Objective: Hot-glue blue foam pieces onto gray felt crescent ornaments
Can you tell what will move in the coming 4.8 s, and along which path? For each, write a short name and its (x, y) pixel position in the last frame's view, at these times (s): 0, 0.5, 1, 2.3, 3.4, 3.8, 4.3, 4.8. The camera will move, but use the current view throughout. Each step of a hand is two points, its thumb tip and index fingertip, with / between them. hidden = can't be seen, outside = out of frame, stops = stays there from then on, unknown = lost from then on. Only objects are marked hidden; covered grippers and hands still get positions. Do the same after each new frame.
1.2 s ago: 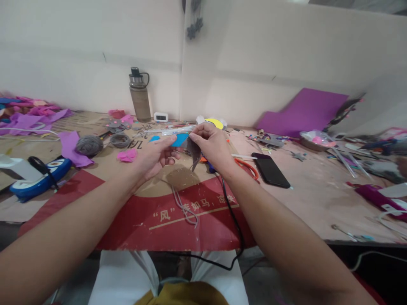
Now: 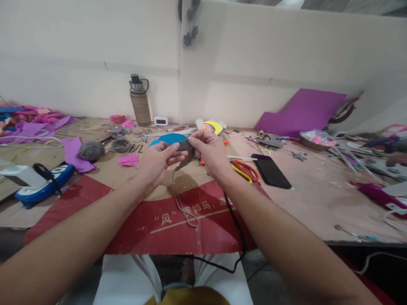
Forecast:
right hand: (190, 138)/(192, 142) (190, 139)/(189, 142) (189, 141)/(189, 143) (189, 142)/(189, 144) (186, 143)/(187, 148) (184, 143)/(187, 148) (183, 146)/(189, 152) (183, 148)/(188, 153)

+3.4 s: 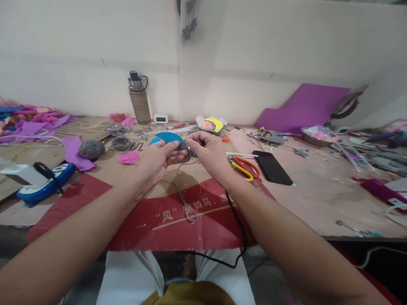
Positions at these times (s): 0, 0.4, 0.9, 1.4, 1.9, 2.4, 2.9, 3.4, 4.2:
gray felt crescent with blue foam and string: (176, 141) (176, 141) (178, 141) (179, 142) (182, 146) (187, 147) (185, 148) (185, 148) (163, 127)
left hand: (179, 143)/(179, 144) (180, 143)/(181, 144) (182, 145)/(182, 147) (184, 146)/(182, 146) (183, 145)/(179, 149) (185, 148)/(187, 146) (184, 148)/(185, 147) (183, 147)/(185, 147) (159, 126)/(158, 130)
right hand: (186, 140)/(187, 145) (184, 140)/(187, 145) (184, 143)/(189, 150) (184, 145)/(188, 150) (181, 145)/(186, 150) (184, 143)/(185, 150) (184, 144)/(186, 151) (186, 144)/(187, 150) (180, 152)/(177, 159)

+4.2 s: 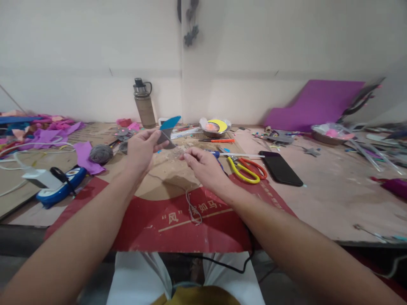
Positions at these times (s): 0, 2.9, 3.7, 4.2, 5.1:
blue hot glue gun: (215, 156) (204, 135) stops
gray felt crescent with blue foam and string: (167, 130) (172, 133) (174, 135) stops
left hand: (163, 129)/(162, 133) (168, 132)/(167, 134) (172, 133)/(171, 134) stops
right hand: (184, 154)/(182, 161) (198, 150)/(197, 131) (197, 150)/(201, 126) stops

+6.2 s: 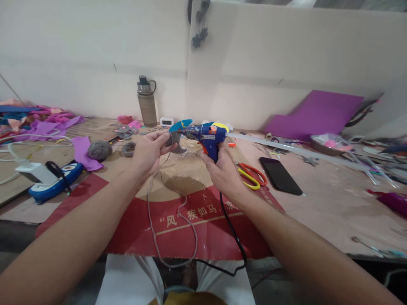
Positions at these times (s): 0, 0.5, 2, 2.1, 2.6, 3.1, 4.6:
blue hot glue gun: (211, 138) (212, 136) (222, 159) stops
gray felt crescent with blue foam and string: (176, 135) (175, 134) (183, 137) stops
left hand: (173, 133)/(172, 136) (170, 132)/(168, 136) (179, 139)/(178, 139) (179, 140)/(179, 139) (178, 138)/(176, 141) (177, 137)/(175, 142) (181, 140)/(178, 141)
right hand: (204, 153)/(209, 128) (203, 153)/(205, 138) (181, 142)/(181, 142) (182, 141)/(182, 141) (182, 141)/(182, 143) (187, 138)/(189, 141) (187, 138)/(197, 146)

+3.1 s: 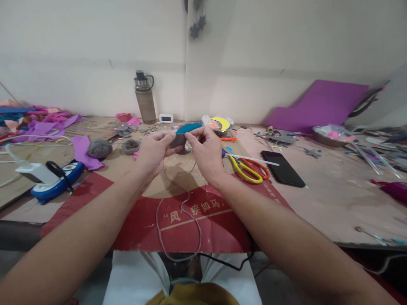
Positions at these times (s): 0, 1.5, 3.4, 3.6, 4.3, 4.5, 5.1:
gray felt crescent with blue foam and string: (184, 134) (185, 134) (198, 131) (191, 136) (178, 131) (172, 127) (185, 133)
left hand: (177, 132)/(175, 138) (181, 136)/(178, 137) (200, 141)/(198, 134) (196, 136)/(192, 138) (181, 130)/(179, 135) (177, 127)/(173, 132) (186, 139)/(185, 136)
right hand: (188, 133)/(190, 136) (188, 133)/(198, 141) unknown

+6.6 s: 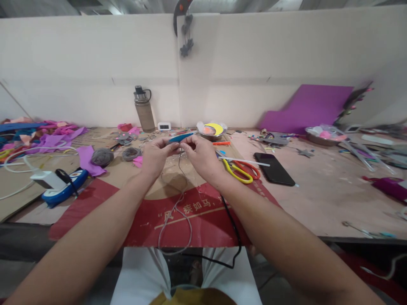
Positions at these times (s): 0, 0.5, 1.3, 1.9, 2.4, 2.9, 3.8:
blue hot glue gun: (219, 158) (219, 158) (219, 158) (219, 158) (219, 158) (219, 158) (207, 159)
gray felt crescent with blue foam and string: (178, 141) (180, 141) (179, 141) (180, 143) (172, 135) (177, 139) (155, 128)
left hand: (179, 143)/(177, 144) (180, 145)/(178, 145) (181, 145)/(178, 145) (180, 147)/(179, 145) (174, 139)/(170, 141) (177, 139)/(175, 142) (153, 126)/(155, 130)
right hand: (182, 143)/(181, 148) (185, 145)/(186, 149) (185, 145)/(186, 150) (185, 147)/(186, 151) (182, 141)/(184, 145) (188, 145)/(187, 148) (205, 165)/(213, 164)

